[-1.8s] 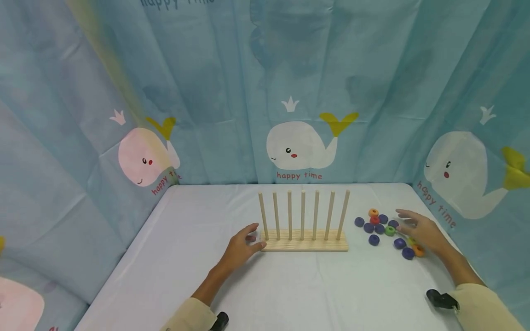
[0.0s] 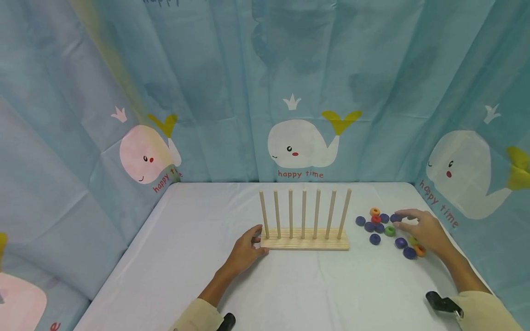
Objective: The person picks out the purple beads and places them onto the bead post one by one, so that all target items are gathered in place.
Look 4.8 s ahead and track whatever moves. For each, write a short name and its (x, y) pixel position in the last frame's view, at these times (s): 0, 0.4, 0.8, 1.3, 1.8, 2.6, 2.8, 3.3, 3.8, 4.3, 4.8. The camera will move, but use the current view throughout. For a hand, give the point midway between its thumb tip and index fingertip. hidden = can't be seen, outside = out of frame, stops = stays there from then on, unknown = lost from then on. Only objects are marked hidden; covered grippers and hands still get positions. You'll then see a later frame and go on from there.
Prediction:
purple bead: (396, 218) (391, 215) (386, 212) (380, 206) (373, 200) (361, 199) (357, 199) (341, 198) (323, 196) (305, 194) (290, 193)
right hand: (394, 220) (389, 218) (385, 214) (378, 209) (372, 204) (360, 203) (355, 202) (339, 202) (320, 200) (302, 198) (286, 197)

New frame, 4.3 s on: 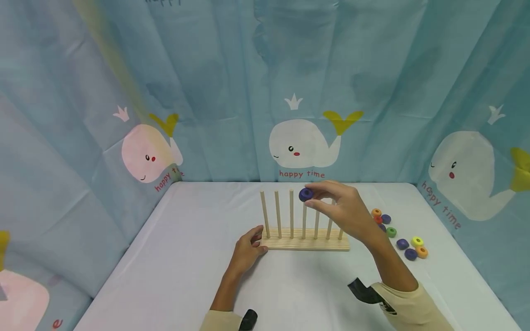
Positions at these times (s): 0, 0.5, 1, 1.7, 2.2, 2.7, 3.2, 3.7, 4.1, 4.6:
purple bead: (306, 194) (291, 193) (278, 194) (267, 191) (265, 191) (262, 189) (268, 235) stops
right hand: (302, 198) (287, 197) (274, 197) (261, 194) (259, 194) (256, 191) (258, 190) (270, 189) (286, 190) (309, 194)

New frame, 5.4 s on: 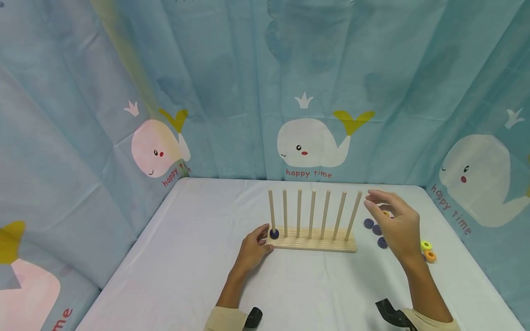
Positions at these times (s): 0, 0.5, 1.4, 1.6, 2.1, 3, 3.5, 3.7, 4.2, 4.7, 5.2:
purple bead: (411, 248) (411, 248) (411, 248) (411, 248) (411, 248) (411, 248) (411, 247) (411, 246) (414, 235) (409, 233) (405, 232)
right hand: (366, 200) (393, 209) (413, 221) (414, 224) (415, 231) (410, 241) (409, 246) (409, 245) (412, 236) (407, 233) (403, 232)

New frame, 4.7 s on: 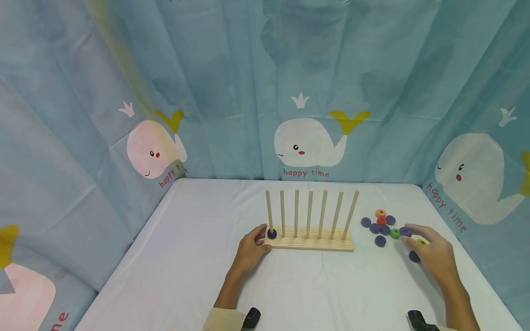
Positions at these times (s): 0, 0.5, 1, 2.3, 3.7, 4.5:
purple bead: (406, 232) (401, 231) (396, 224) (383, 197) (335, 187) (307, 188)
right hand: (404, 232) (400, 231) (396, 225) (381, 199) (332, 190) (301, 191)

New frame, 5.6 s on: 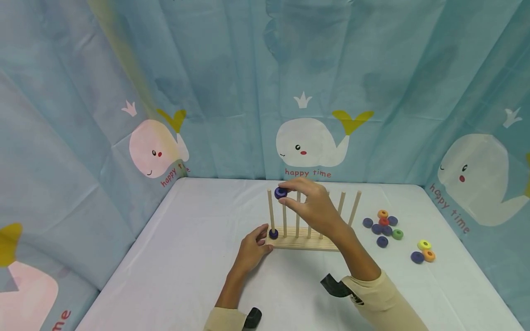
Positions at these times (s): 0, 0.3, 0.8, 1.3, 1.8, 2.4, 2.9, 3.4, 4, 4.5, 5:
purple bead: (281, 192) (278, 191) (272, 190) (271, 188) (273, 230) stops
right hand: (275, 195) (271, 194) (266, 192) (264, 189) (264, 190) (283, 188) (307, 189) (343, 195) (375, 211) (397, 219) (406, 223)

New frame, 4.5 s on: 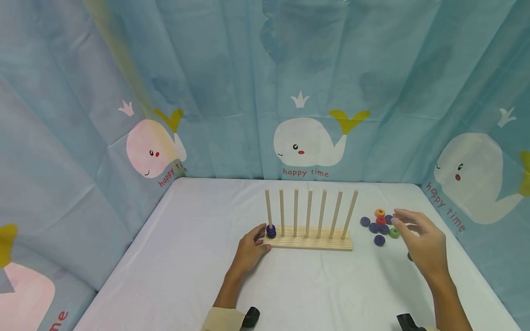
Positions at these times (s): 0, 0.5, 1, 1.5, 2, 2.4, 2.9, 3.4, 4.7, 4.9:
purple bead: (410, 257) (410, 257) (410, 257) (410, 257) (410, 257) (413, 257) (406, 254) (406, 255) (392, 237) (387, 233)
right hand: (394, 218) (403, 222) (409, 227) (410, 234) (411, 240) (408, 244) (401, 248) (401, 253) (385, 237) (381, 233)

